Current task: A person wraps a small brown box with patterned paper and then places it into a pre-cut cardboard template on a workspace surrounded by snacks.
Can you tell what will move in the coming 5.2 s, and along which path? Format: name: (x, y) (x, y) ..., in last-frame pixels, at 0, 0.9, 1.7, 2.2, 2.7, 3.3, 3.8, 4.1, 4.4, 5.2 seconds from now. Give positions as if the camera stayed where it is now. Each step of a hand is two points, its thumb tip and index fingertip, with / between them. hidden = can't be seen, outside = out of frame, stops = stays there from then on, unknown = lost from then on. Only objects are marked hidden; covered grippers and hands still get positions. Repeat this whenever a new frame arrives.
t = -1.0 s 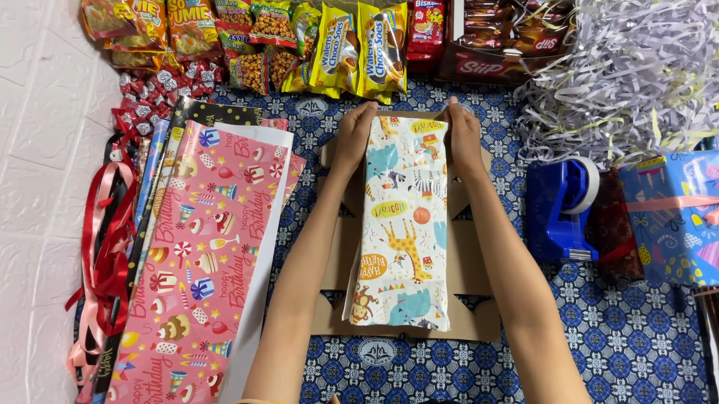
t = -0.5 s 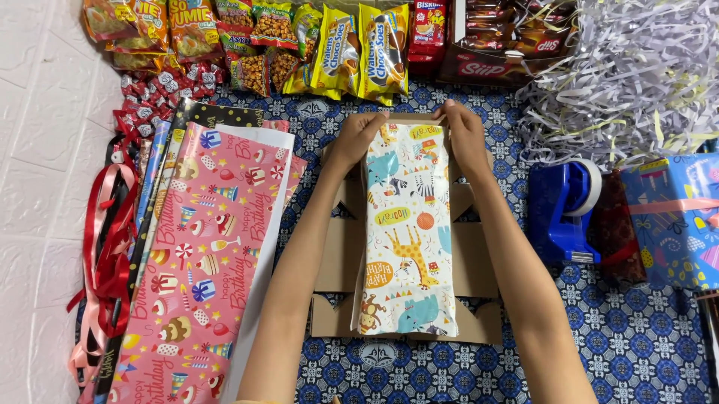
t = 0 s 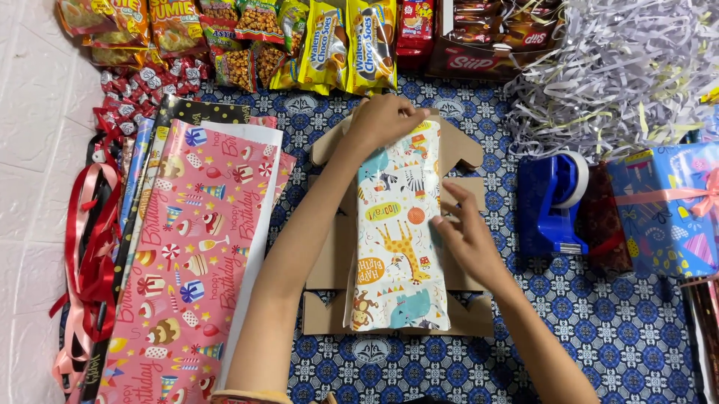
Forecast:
box wrapped in white animal-print paper: (399, 224) (398, 223) (396, 199) (395, 185) stops
left hand: (436, 113)/(416, 126) (420, 69)/(405, 70) (381, 170)/(359, 139) (335, 196)/(338, 178) (340, 234)/(354, 241) (346, 235)/(354, 256) (369, 243)/(364, 261) (378, 250)/(367, 262) (376, 248)/(366, 262) (376, 246)/(362, 268)
right hand: (433, 220)/(443, 186) (422, 236)/(418, 206) (423, 207)/(418, 173) (477, 209)/(460, 194) (451, 237)/(443, 227) (447, 240)/(436, 253) (430, 245)/(427, 258) (420, 253)/(423, 262) (421, 254)/(417, 261) (408, 252)/(406, 270)

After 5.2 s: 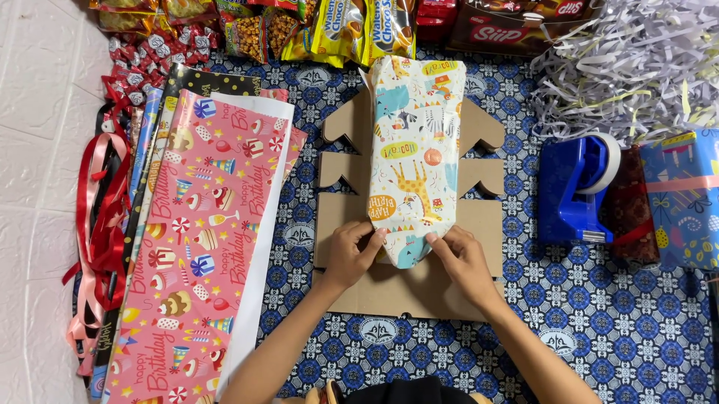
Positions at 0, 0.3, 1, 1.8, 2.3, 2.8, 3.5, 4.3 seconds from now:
left hand: (389, 226)/(374, 249) (395, 227)/(374, 249) (396, 227)/(377, 254) (393, 231)/(382, 240) (382, 227)/(375, 242) (358, 218)/(382, 196) (369, 213)/(388, 195) (376, 208)/(405, 230)
right hand: (422, 234)/(419, 253) (416, 235)/(415, 253) (418, 240)/(414, 245) (423, 235)/(427, 244) (427, 238)/(438, 249) (454, 228)/(450, 193) (441, 222)/(431, 197) (441, 216)/(418, 224)

